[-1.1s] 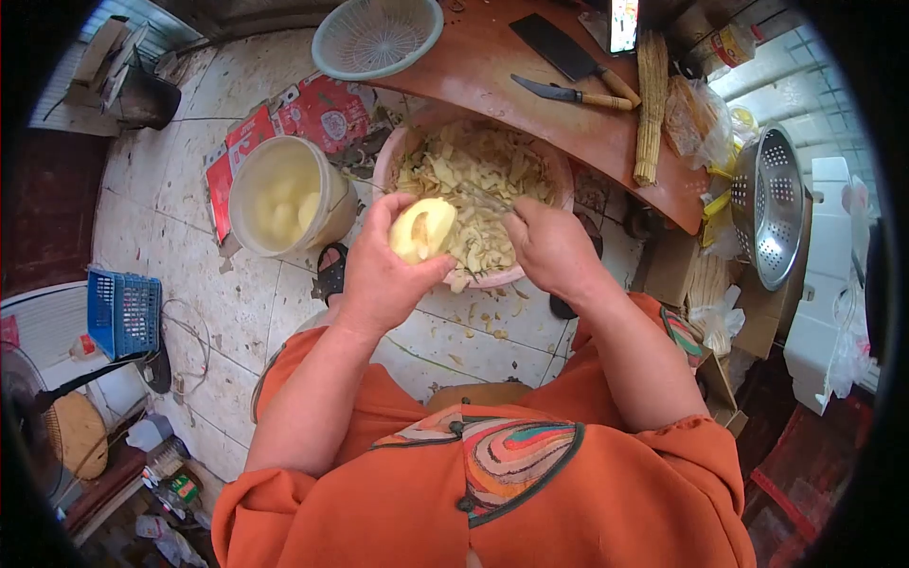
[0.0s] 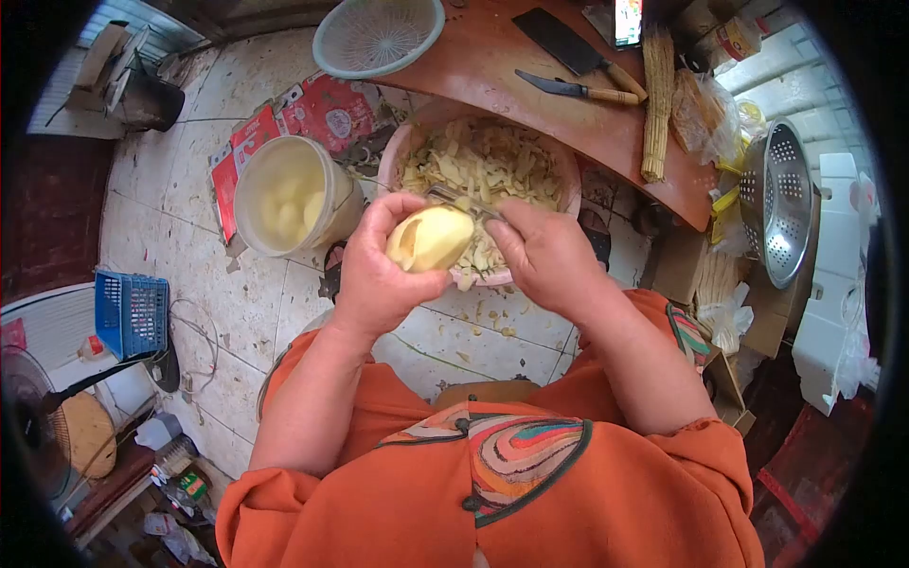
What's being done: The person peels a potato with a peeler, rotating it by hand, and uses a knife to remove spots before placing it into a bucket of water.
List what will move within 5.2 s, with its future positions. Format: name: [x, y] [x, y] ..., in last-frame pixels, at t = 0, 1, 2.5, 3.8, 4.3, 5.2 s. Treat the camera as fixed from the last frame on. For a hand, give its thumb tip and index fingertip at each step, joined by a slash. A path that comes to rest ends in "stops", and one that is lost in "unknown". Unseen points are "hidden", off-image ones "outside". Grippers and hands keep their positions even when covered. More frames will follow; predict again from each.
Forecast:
yellow potato: [430, 239] [416, 231] [427, 234] [424, 238] [420, 239] [429, 258]
metal vegetable peeler: [472, 206] [481, 201] [465, 213] [458, 223] [456, 217] [502, 187]
left hand: [445, 274]/[421, 203] [399, 227]/[421, 186] [454, 266]/[426, 201] [447, 246]/[430, 199] [431, 241]/[422, 197] [426, 257]/[441, 203]
right hand: [493, 228]/[504, 228] [485, 218]/[489, 214] [481, 230]/[488, 225] [475, 241]/[478, 227] [478, 235]/[485, 227] [510, 201]/[516, 197]

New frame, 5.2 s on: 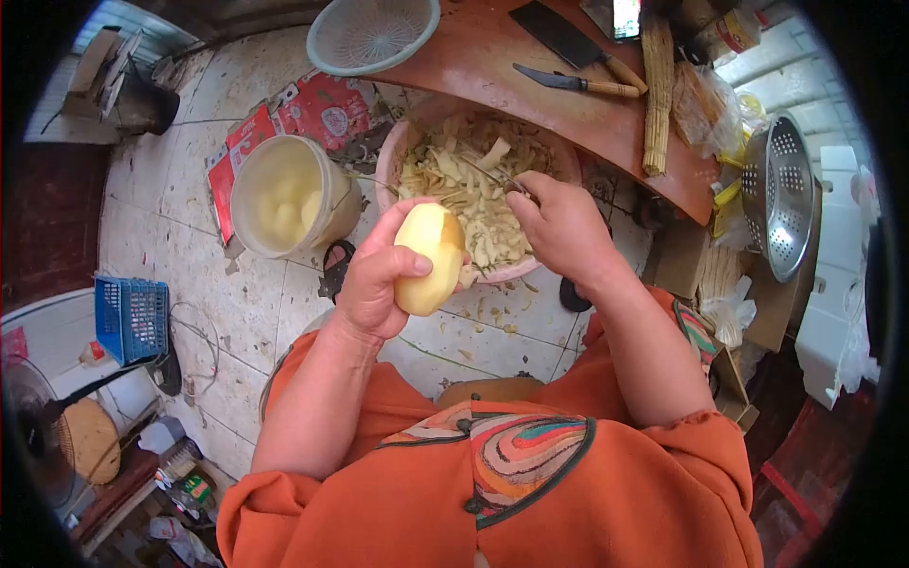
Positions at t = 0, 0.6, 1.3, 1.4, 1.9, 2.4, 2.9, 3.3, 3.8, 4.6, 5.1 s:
yellow potato: [429, 258] [423, 260] [423, 251] [419, 248] [425, 255] [427, 264] [402, 244] [415, 265] [411, 257] [408, 242] [295, 223]
metal vegetable peeler: [503, 183] [495, 193] [492, 178] [470, 201] [492, 181] [485, 204] [446, 213] [474, 183] [455, 218] [465, 203] [458, 203]
left hand: [426, 257]/[441, 201] [429, 256]/[437, 205] [432, 251]/[434, 204] [423, 239]/[429, 199] [432, 274]/[441, 203] [435, 278]/[436, 209] [388, 234]/[415, 203] [404, 288]/[432, 211] [418, 280]/[417, 208] [401, 245]/[412, 200] [287, 202]/[289, 203]
right hand: [511, 198]/[517, 193] [502, 206]/[510, 204] [502, 200]/[507, 198] [484, 221]/[488, 213] [504, 200]/[514, 201] [494, 220]/[503, 218] [466, 235]/[470, 224] [487, 207]/[492, 198] [470, 237]/[476, 218] [442, 232]/[448, 238] [452, 242]/[452, 230]

